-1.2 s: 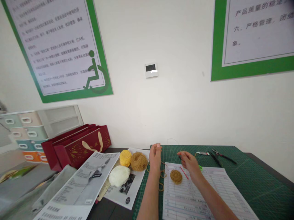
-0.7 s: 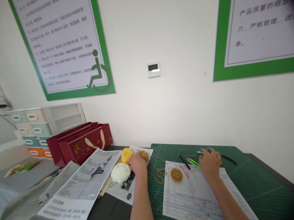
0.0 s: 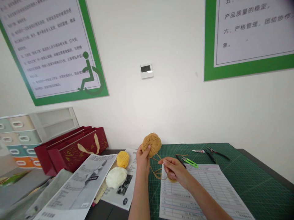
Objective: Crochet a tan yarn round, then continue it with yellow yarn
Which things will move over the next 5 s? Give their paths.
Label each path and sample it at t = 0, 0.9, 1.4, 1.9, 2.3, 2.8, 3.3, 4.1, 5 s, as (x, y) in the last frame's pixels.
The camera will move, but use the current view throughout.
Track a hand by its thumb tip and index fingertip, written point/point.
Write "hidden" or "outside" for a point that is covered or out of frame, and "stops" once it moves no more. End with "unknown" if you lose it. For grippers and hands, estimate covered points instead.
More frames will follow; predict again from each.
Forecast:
tan yarn ball: (152, 144) (140, 160) stops
tan crocheted round: (172, 178) (172, 178) (172, 178) (172, 178) (172, 178) (172, 178) (172, 178) (172, 178) (176, 156)
left hand: (151, 146)/(148, 144) (142, 155)/(140, 147) (180, 187)/(182, 180) (161, 165)/(163, 164) (143, 154)/(140, 157) (170, 158)/(170, 163) (142, 148)/(144, 150) (171, 157)/(167, 146) (160, 149)/(161, 153)
right hand: (163, 162)/(159, 164) (196, 144)/(195, 146) (189, 148)/(187, 149) (183, 149)/(181, 151) (179, 151)/(177, 153) (172, 156)/(173, 162) (184, 147)/(182, 151) (171, 157)/(171, 158) (177, 152)/(174, 152)

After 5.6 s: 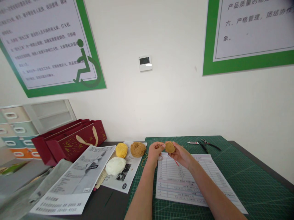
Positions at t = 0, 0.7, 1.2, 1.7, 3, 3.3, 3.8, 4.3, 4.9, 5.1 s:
tan crocheted round: (170, 147) (168, 149) (170, 151) (170, 152) (169, 157) (169, 153) (167, 149) (172, 148) stops
dark-handled crochet hook: hidden hidden hidden hidden (178, 147) (182, 142) (174, 153) (177, 145) stops
left hand: (166, 145)/(165, 146) (165, 145)/(164, 146) (166, 146)/(164, 147) (168, 150)/(166, 149) (165, 155)/(166, 153) (167, 153)/(165, 151) (166, 147)/(163, 147) (168, 148)/(165, 148) (169, 146)/(165, 151) (169, 146)/(165, 151)
right hand: (172, 142)/(169, 143) (168, 147)/(166, 143) (167, 150)/(167, 149) (167, 149)/(169, 147) (179, 150)/(180, 151) (178, 144)/(181, 147) (170, 144)/(171, 152) (173, 145)/(176, 147) stops

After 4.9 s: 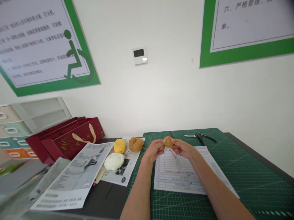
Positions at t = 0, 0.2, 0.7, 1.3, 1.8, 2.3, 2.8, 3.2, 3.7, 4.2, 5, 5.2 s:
tan crocheted round: (168, 142) (168, 142) (166, 140) (160, 138) stops
dark-handled crochet hook: (172, 137) (172, 138) (171, 138) (176, 142) (183, 136) (215, 135) (207, 132) (200, 150) (194, 139) (197, 136) (193, 141) (193, 142)
tan yarn scrap: hidden hidden hidden hidden (175, 140) (202, 172) (202, 172) (202, 172) hidden hidden hidden hidden
left hand: (166, 140)/(162, 146) (166, 140)/(162, 146) (165, 142)/(162, 144) (160, 139)/(155, 143) stops
right hand: (171, 140)/(172, 144) (172, 140)/(172, 143) (170, 138)/(171, 145) (178, 148)/(179, 149) (184, 140)/(184, 141) (210, 130)/(205, 132) (201, 132)/(198, 133) (204, 163)/(201, 159) (196, 145)/(197, 147) (197, 140)/(197, 141) (198, 147)/(195, 143) (195, 147)/(191, 143)

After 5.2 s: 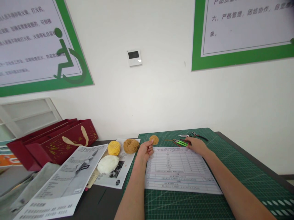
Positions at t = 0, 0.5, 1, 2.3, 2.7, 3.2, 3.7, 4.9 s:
tan crocheted round: (154, 140) (161, 143) (164, 142) (169, 143) (171, 144) (170, 144) (169, 144) (166, 155)
dark-handled crochet hook: (187, 142) (173, 138) (169, 139) (175, 140) (176, 141) (175, 141) (174, 141) (169, 147)
left hand: (154, 140)/(150, 144) (162, 144)/(156, 146) (160, 141)/(158, 143) (158, 150)/(156, 149) (157, 154)/(156, 151) (156, 153)/(156, 151) (155, 148)/(155, 149) (163, 149)/(161, 147)
right hand: (188, 147)/(185, 143) (169, 138)/(169, 142) (165, 142)/(166, 143) (170, 140)/(174, 143) (172, 141)/(175, 143) (171, 141)/(174, 144) (171, 142)/(173, 145) (167, 152)/(167, 152)

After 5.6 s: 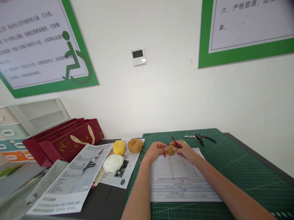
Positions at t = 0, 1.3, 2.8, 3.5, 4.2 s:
tan crocheted round: (171, 150) (167, 146) stops
dark-handled crochet hook: (175, 142) (180, 139) (179, 152) (187, 150) (174, 161)
left hand: (169, 149)/(169, 149) (165, 144)/(165, 146) stops
right hand: (172, 149)/(171, 145) (178, 138)/(176, 143) (175, 157)/(178, 159) (185, 155)/(187, 158) (173, 164)/(171, 168)

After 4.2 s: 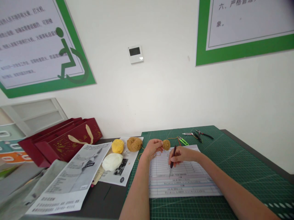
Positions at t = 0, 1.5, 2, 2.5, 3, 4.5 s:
yellow yarn ball: (118, 146) (118, 146) (118, 146) (118, 146) hidden (167, 138)
tan crocheted round: (166, 145) (169, 149) (170, 150) (173, 153) stops
dark-handled crochet hook: (173, 158) (183, 151) (182, 137) (176, 147) (176, 149) (179, 139)
left hand: (165, 143)/(164, 145) (167, 146)/(167, 148) (168, 148)/(168, 149) (157, 142)/(159, 138) unknown
right hand: (171, 161)/(170, 165) (180, 156)/(183, 159) (176, 137)/(173, 138) (172, 150)/(170, 148) (173, 150)/(170, 147) (171, 142)/(173, 142)

